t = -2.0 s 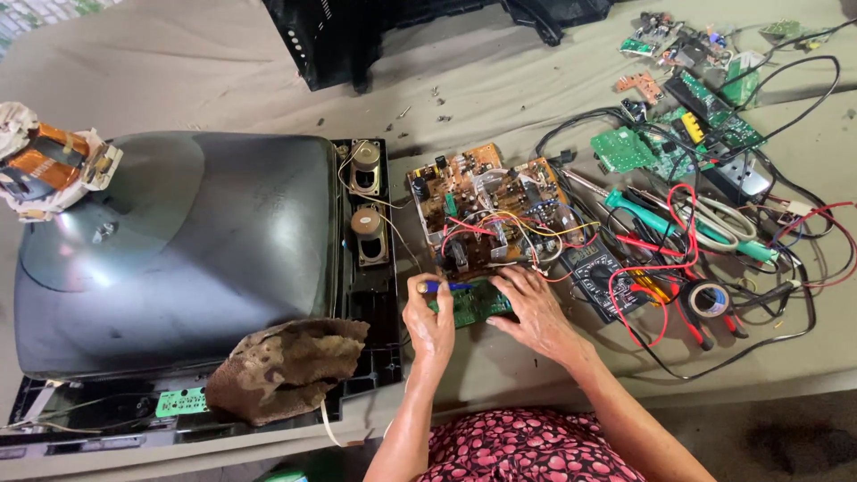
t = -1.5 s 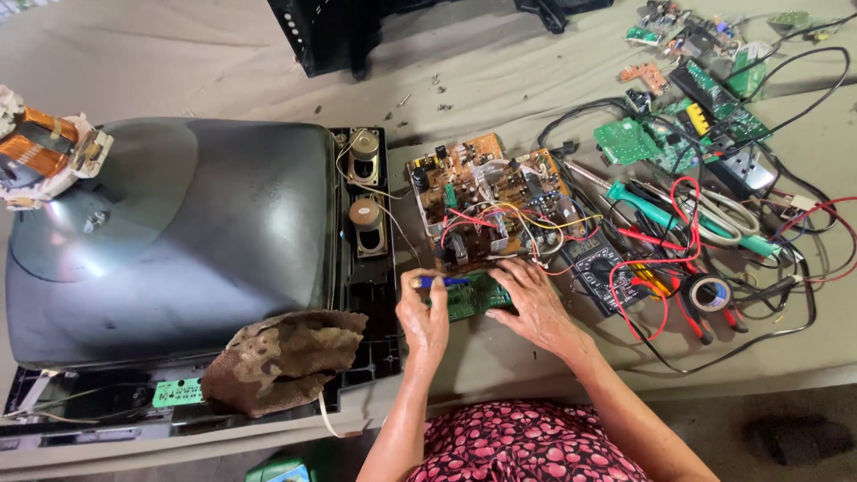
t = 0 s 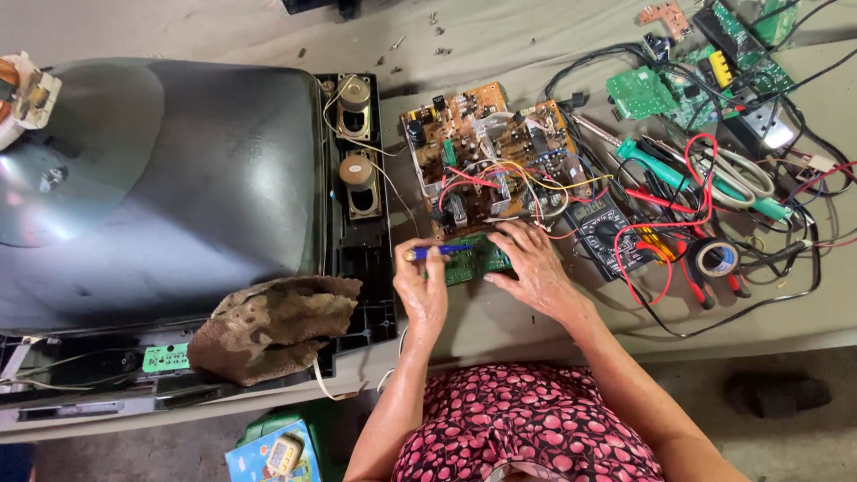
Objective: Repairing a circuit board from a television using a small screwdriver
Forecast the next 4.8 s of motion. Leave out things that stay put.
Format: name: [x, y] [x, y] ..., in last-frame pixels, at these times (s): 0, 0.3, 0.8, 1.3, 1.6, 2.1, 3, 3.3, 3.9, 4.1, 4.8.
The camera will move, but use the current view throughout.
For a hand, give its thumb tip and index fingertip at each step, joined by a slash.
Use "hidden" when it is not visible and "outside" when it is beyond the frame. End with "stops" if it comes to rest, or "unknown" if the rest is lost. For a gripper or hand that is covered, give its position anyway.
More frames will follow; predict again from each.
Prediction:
left hand: [431, 249]/[429, 245] [432, 250]/[428, 246] [428, 251]/[423, 247] [435, 250]/[430, 246] [435, 249]/[430, 245] [435, 245]/[433, 241] [448, 249]/[445, 245] [444, 248]/[441, 242] [452, 243]/[445, 239] [443, 248]/[437, 243] [440, 248]/[437, 243]

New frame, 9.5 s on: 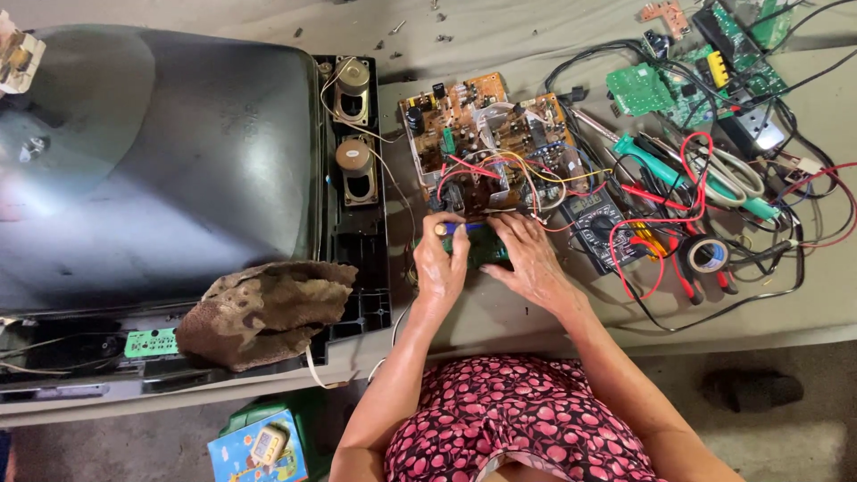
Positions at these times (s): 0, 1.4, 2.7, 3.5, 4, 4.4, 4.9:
small blue screwdriver: [458, 228] [443, 226] [452, 227] [444, 228] [442, 226] [441, 227] [450, 228]
left hand: [456, 226]/[453, 221] [442, 226]/[439, 221] [447, 224]/[448, 219] [441, 226]/[440, 222] [440, 225]/[439, 220] [439, 226]/[438, 221] [449, 225]/[444, 221]

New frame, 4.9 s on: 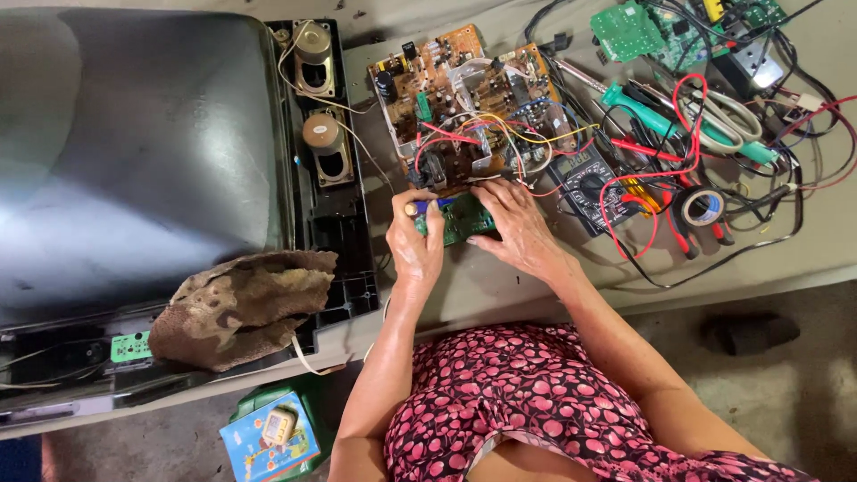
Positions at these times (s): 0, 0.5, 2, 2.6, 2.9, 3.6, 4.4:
small blue screwdriver: [430, 205] [421, 209] [398, 283] [366, 288] [379, 276] [402, 248] [404, 206]
long green circuit board: [465, 217] [456, 220] [460, 253] [543, 267] [647, 231] outside outside
left hand: [429, 202]/[424, 198] [415, 206]/[414, 202] [401, 279]/[398, 276] [349, 296]/[343, 297] [349, 277]/[353, 279] [368, 258]/[382, 244] [398, 234]/[405, 213]
right hand: [470, 239]/[472, 189] [468, 239]/[472, 191] [459, 262]/[458, 219] [512, 284]/[524, 223] [611, 266]/[635, 203] [577, 4]/outside outside

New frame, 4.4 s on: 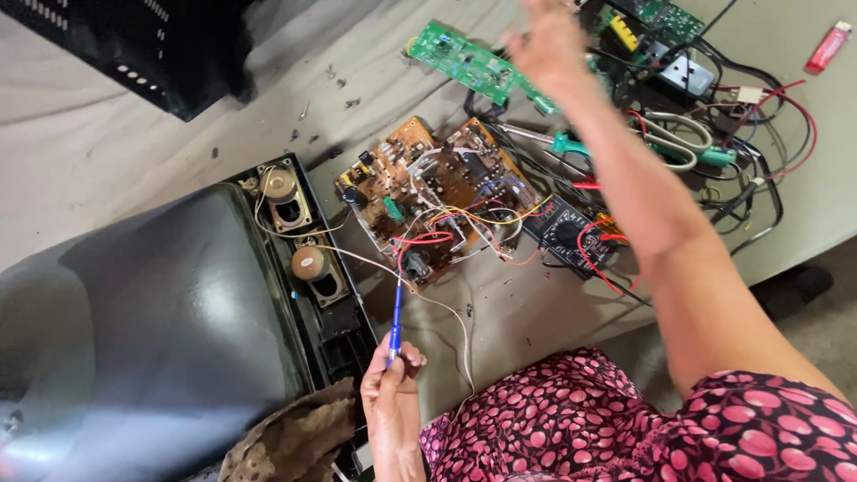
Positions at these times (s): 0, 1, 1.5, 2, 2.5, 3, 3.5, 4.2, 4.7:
small blue screwdriver: [395, 329] [419, 324] [428, 327] [430, 336] [430, 336] [440, 334] [415, 344] [389, 369] [389, 357]
green circuit board with yellow ports: [603, 48] hidden hidden [621, 14] [585, 17] hidden hidden [469, 284] [466, 299]
left hand: [396, 360]/[399, 333] [421, 350]/[424, 339] [428, 353]/[429, 342] [430, 362]/[433, 349] [431, 363]/[434, 352] [439, 359]/[442, 347] [418, 370]/[421, 356] [391, 398]/[387, 372] [391, 392]/[390, 368]

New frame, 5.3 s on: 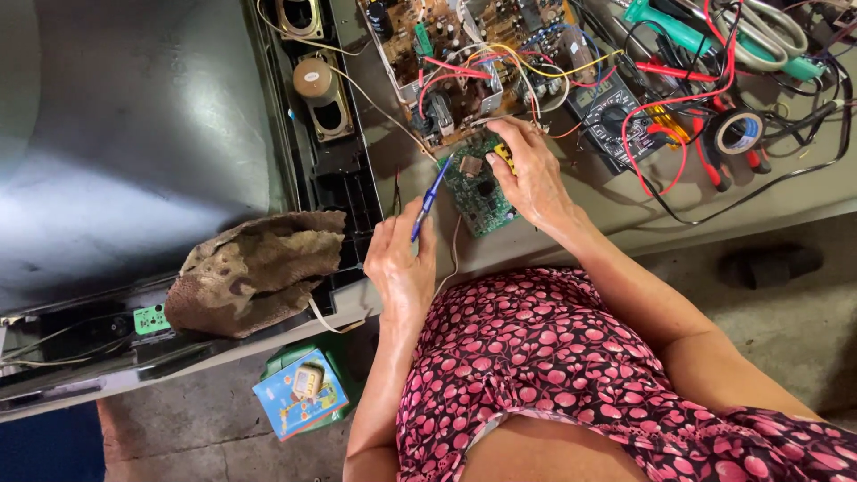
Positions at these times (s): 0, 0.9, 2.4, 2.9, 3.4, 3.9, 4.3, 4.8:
small blue screwdriver: [428, 202] [444, 204] [445, 202] [451, 201] [446, 195] [451, 191] stops
left hand: [425, 218]/[421, 205] [450, 209]/[444, 199] [455, 204]/[447, 190] [460, 203]/[454, 190] [454, 198]/[449, 186] [461, 195]/[455, 183] stops

